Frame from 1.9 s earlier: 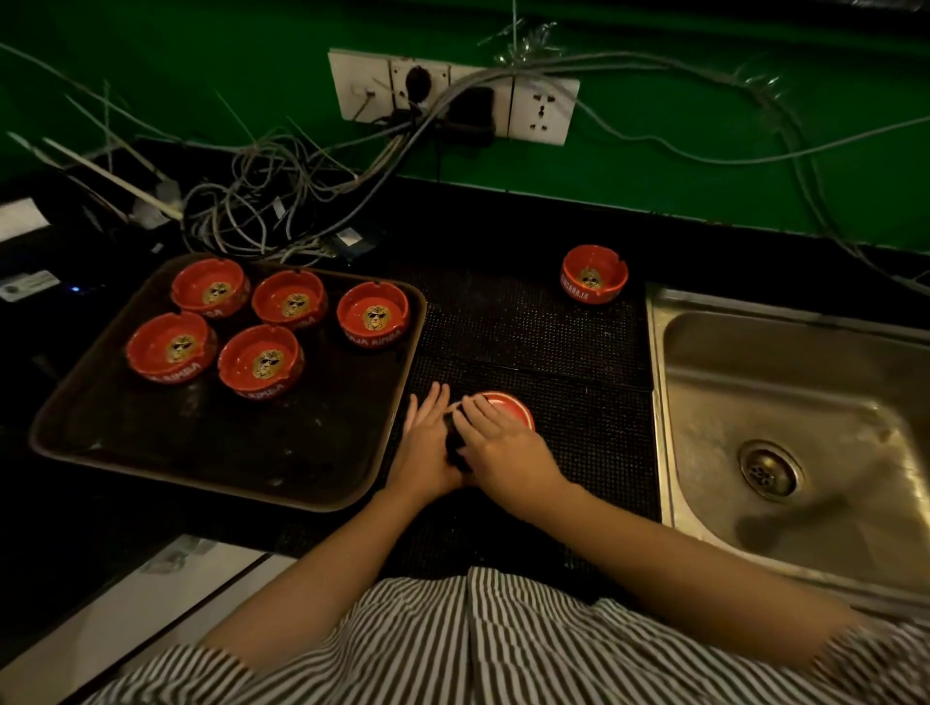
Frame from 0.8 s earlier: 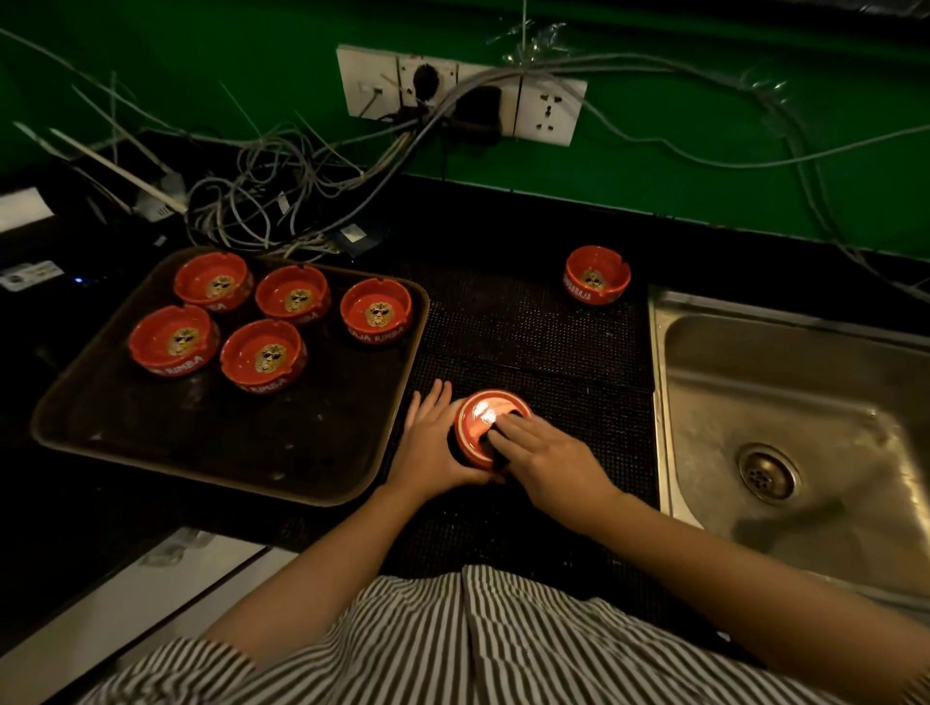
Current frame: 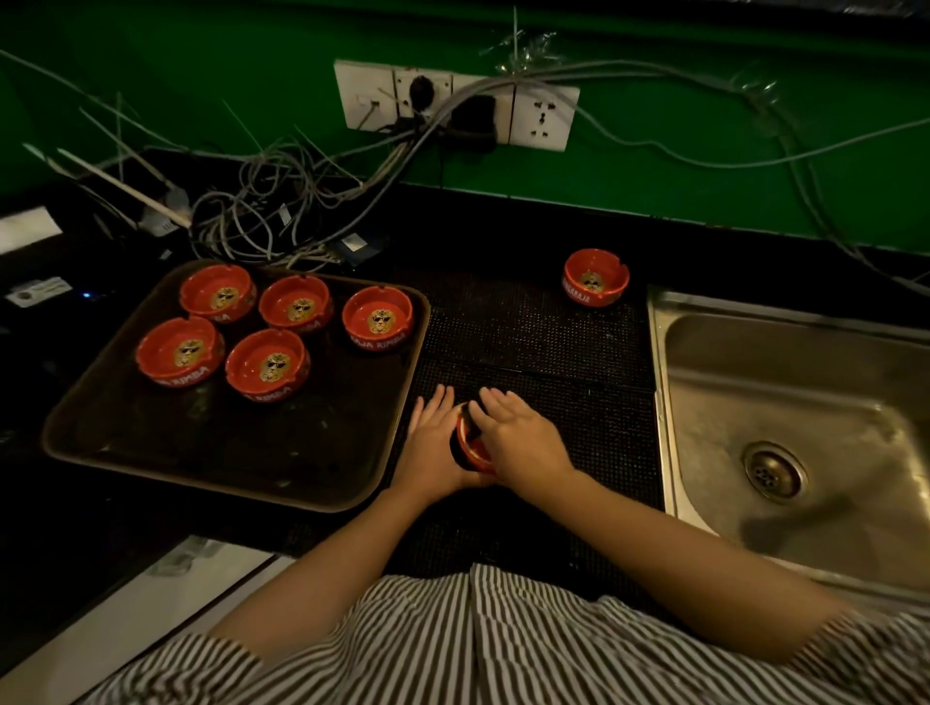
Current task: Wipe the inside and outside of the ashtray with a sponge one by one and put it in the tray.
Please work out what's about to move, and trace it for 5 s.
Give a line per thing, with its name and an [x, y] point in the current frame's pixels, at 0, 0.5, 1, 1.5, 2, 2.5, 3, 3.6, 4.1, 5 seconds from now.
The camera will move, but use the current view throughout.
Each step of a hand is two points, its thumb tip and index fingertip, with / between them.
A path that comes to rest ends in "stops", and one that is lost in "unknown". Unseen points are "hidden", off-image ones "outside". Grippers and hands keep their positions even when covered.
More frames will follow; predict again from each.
red ashtray: [491, 436] [489, 436] [488, 434] [488, 435] [499, 433] [509, 403] [513, 435] [485, 417] [452, 418] [358, 377]
green and black sponge: hidden hidden hidden hidden [594, 425] [598, 441] [598, 444] [598, 443] [599, 444] [607, 451]
left hand: [503, 473]/[469, 396] [500, 473]/[466, 395] [501, 473]/[465, 394] [503, 475]/[466, 394] [521, 487]/[459, 384] [521, 448]/[512, 361] [476, 459]/[563, 408] [515, 471]/[449, 384] [485, 456]/[410, 378] [410, 389]/[311, 352]
right hand: [477, 458]/[470, 394] [473, 458]/[470, 393] [473, 453]/[470, 392] [475, 467]/[468, 393] [596, 444]/[601, 418] [592, 455]/[606, 426] [591, 456]/[602, 429] [592, 457]/[605, 428] [592, 458]/[606, 426] [592, 467]/[600, 427]

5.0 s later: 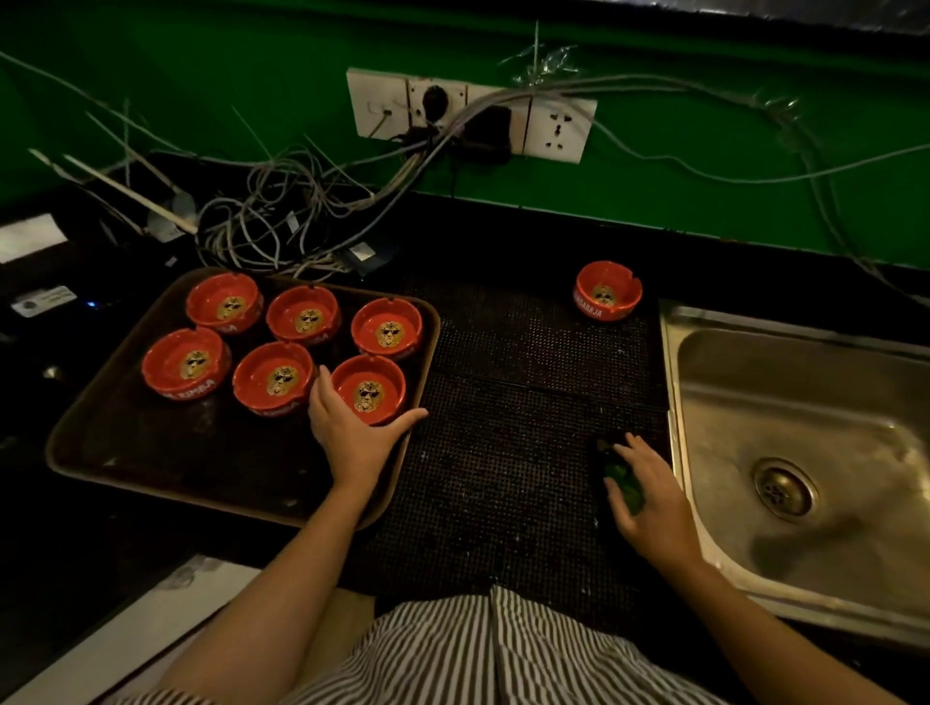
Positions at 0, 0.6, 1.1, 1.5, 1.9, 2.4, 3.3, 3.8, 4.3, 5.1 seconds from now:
red ashtray: [607, 291] [607, 291] [606, 289] [553, 343] [517, 424] [500, 449] [520, 455] [526, 453] [523, 453] [533, 449]
green and black sponge: [620, 472] [609, 386] [609, 389] [611, 383] [611, 384] [493, 452] [497, 459] [503, 454] [505, 462] [507, 450]
left hand: [422, 406]/[321, 366] [573, 346]/[536, 294] [634, 312]/[574, 273] [580, 373]/[523, 317] [540, 471]/[491, 384] [510, 482]/[461, 422] [522, 479]/[487, 424] [514, 473]/[487, 409] [522, 504]/[517, 405] [527, 469]/[498, 407]
right hand: [605, 488]/[614, 447] [595, 393]/[618, 370] [599, 390]/[617, 370] [603, 393]/[619, 370] [602, 389]/[621, 375] [492, 472]/[501, 439] [505, 474]/[501, 439] [509, 473]/[514, 446] [523, 469]/[507, 440] [511, 467]/[518, 438]

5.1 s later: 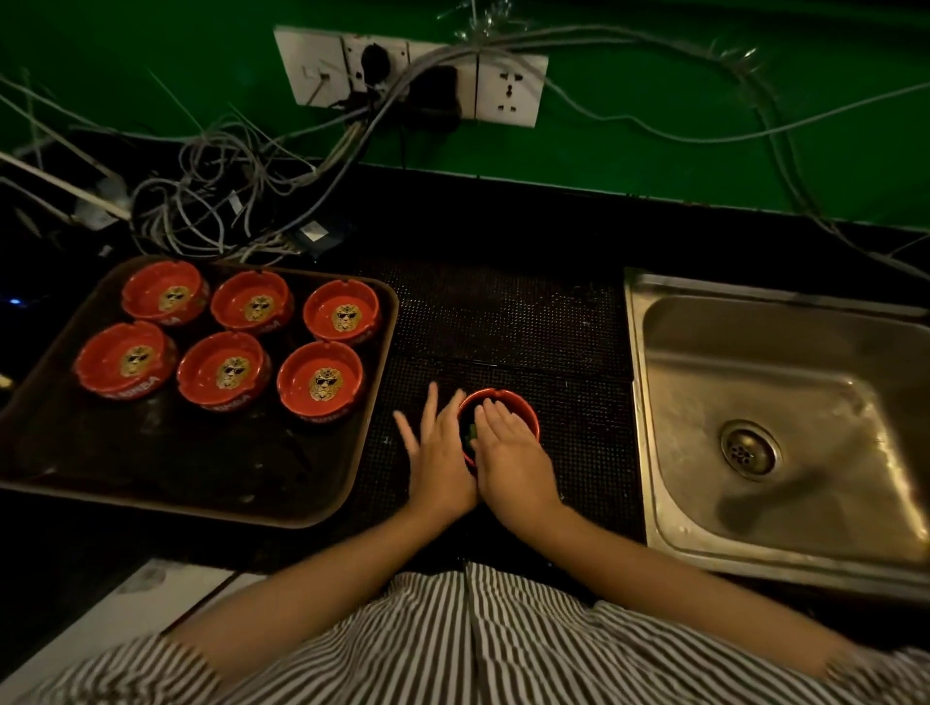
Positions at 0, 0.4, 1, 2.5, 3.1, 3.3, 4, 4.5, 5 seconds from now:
left hand: [491, 450]/[459, 389] [501, 478]/[476, 387] [502, 465]/[461, 394] [491, 476]/[481, 377] [484, 472]/[475, 379] [491, 458]/[461, 379] [490, 454]/[454, 393] [468, 473]/[478, 380] [495, 456]/[454, 391]
right hand: [475, 449]/[482, 419] [492, 449]/[467, 419] [482, 449]/[469, 413] [484, 445]/[466, 417] [481, 443]/[462, 414] [473, 443]/[470, 411] [470, 460]/[465, 423] [483, 452]/[457, 426] [475, 448]/[459, 413]

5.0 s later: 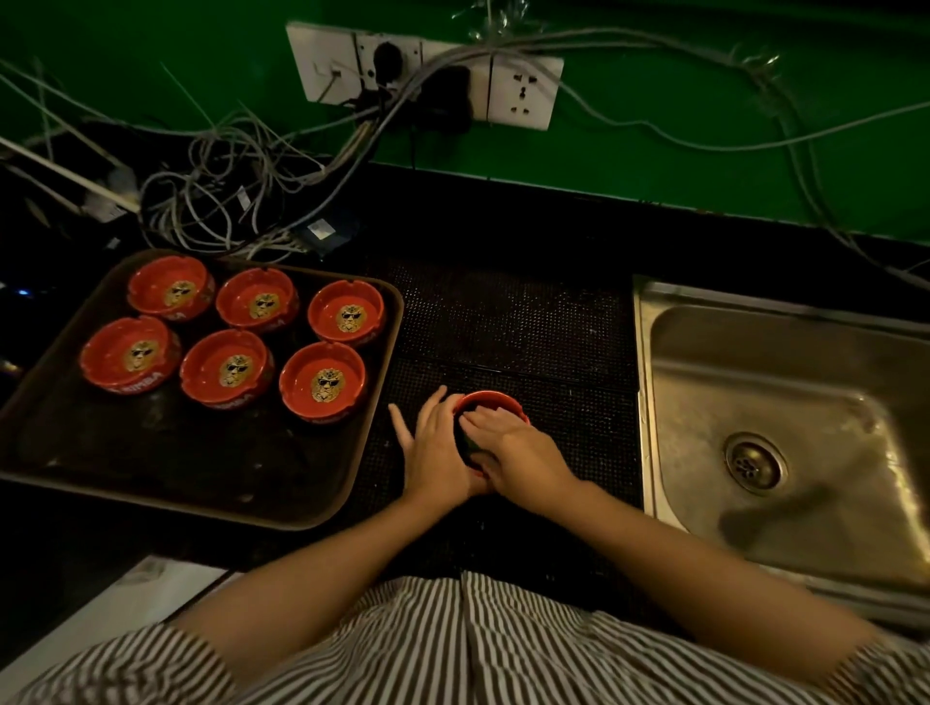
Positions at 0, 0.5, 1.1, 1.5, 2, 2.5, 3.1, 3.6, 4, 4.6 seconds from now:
red ashtray: [490, 432] [502, 426] [523, 402] [494, 431] stops
green and black sponge: [468, 439] [564, 413] [588, 438] [526, 411] [506, 424] [495, 416] [460, 439] [463, 432] [484, 416] [463, 433]
left hand: [496, 464]/[457, 397] [488, 472]/[521, 369] [546, 447]/[501, 369] [507, 486]/[468, 379] [502, 480]/[473, 392] [501, 482]/[473, 392] [487, 461]/[463, 387] [488, 467]/[468, 389] [496, 472]/[471, 390] [482, 455]/[467, 389]
right hand: [476, 455]/[461, 419] [577, 408]/[559, 393] [578, 447]/[588, 404] [519, 418]/[522, 377] [512, 438]/[516, 411] [505, 436]/[511, 409] [470, 449]/[472, 410] [476, 445]/[478, 413] [488, 445]/[499, 404] [471, 447]/[477, 414]

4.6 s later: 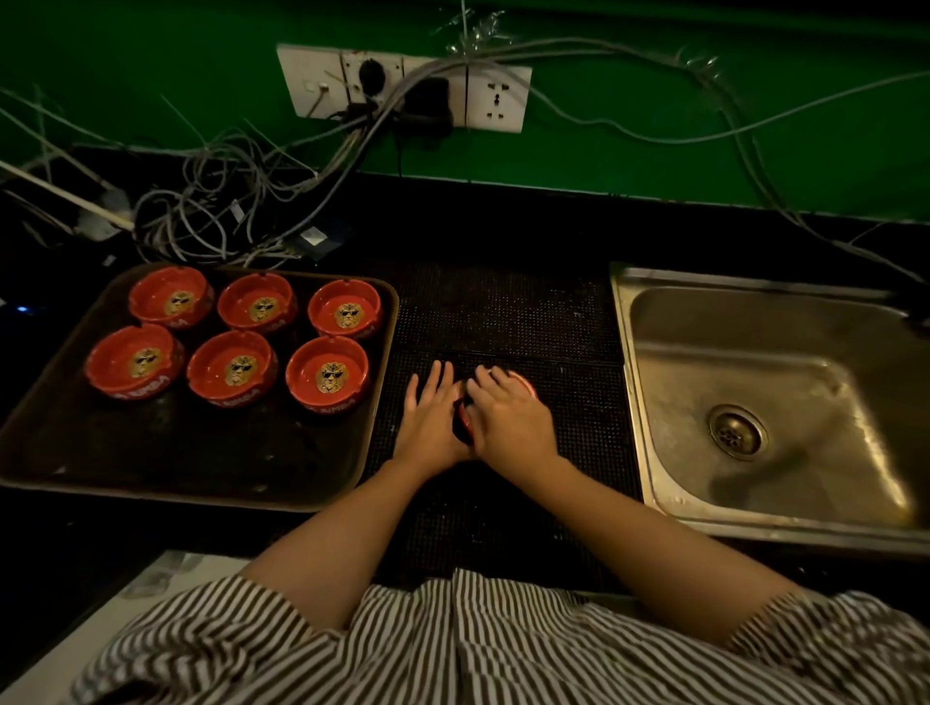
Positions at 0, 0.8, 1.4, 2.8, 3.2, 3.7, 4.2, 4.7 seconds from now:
red ashtray: [497, 407] [497, 408] [495, 407] [495, 409] [494, 408] [496, 408] [476, 394] [494, 430]
green and black sponge: [465, 411] [509, 417] [508, 406] [468, 409] [500, 393] [542, 421] [589, 449] [588, 453]
left hand: [484, 433]/[465, 373] [503, 453]/[471, 378] [503, 455]/[469, 376] [487, 438]/[464, 373] [503, 454]/[471, 376] [505, 456]/[464, 370] [509, 426]/[451, 362] [477, 472]/[537, 378]
right hand: [474, 423]/[477, 393] [517, 445]/[514, 417] [519, 429]/[517, 397] [474, 413]/[474, 387] [509, 413]/[509, 388] [544, 445]/[541, 417] [577, 460]/[592, 431] [577, 459]/[591, 431]

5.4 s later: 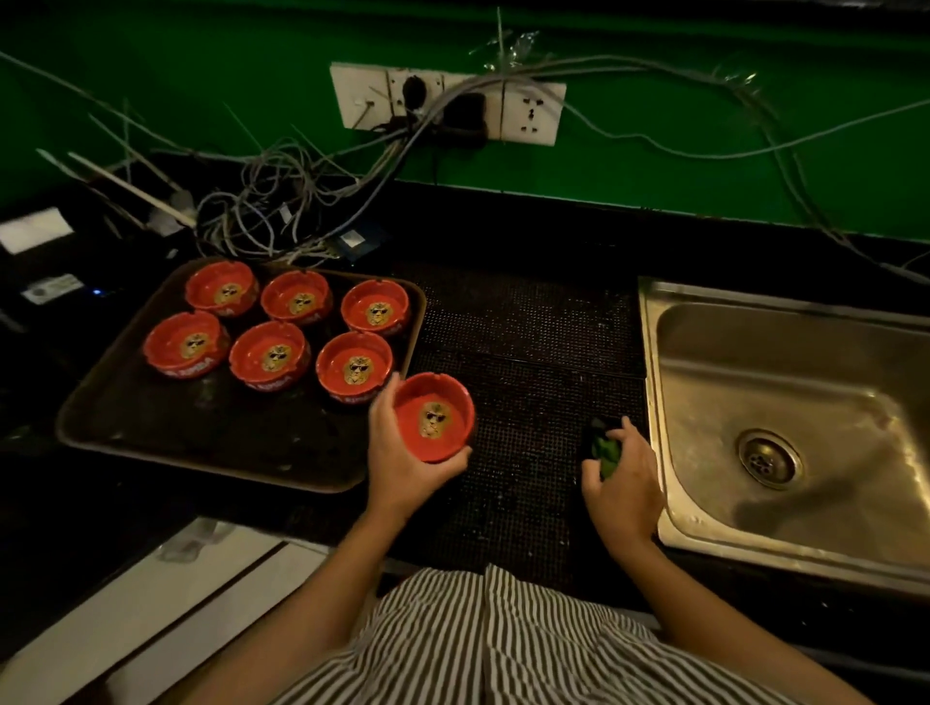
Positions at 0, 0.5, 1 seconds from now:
red ashtray: [432, 417] [277, 421] [288, 417]
green and black sponge: [603, 448] [569, 440] [586, 467]
left hand: [468, 454]/[396, 377] [322, 449]/[240, 382] [356, 434]/[253, 375]
right hand: [592, 462]/[607, 436] [555, 453]/[569, 424] [573, 482]/[596, 437]

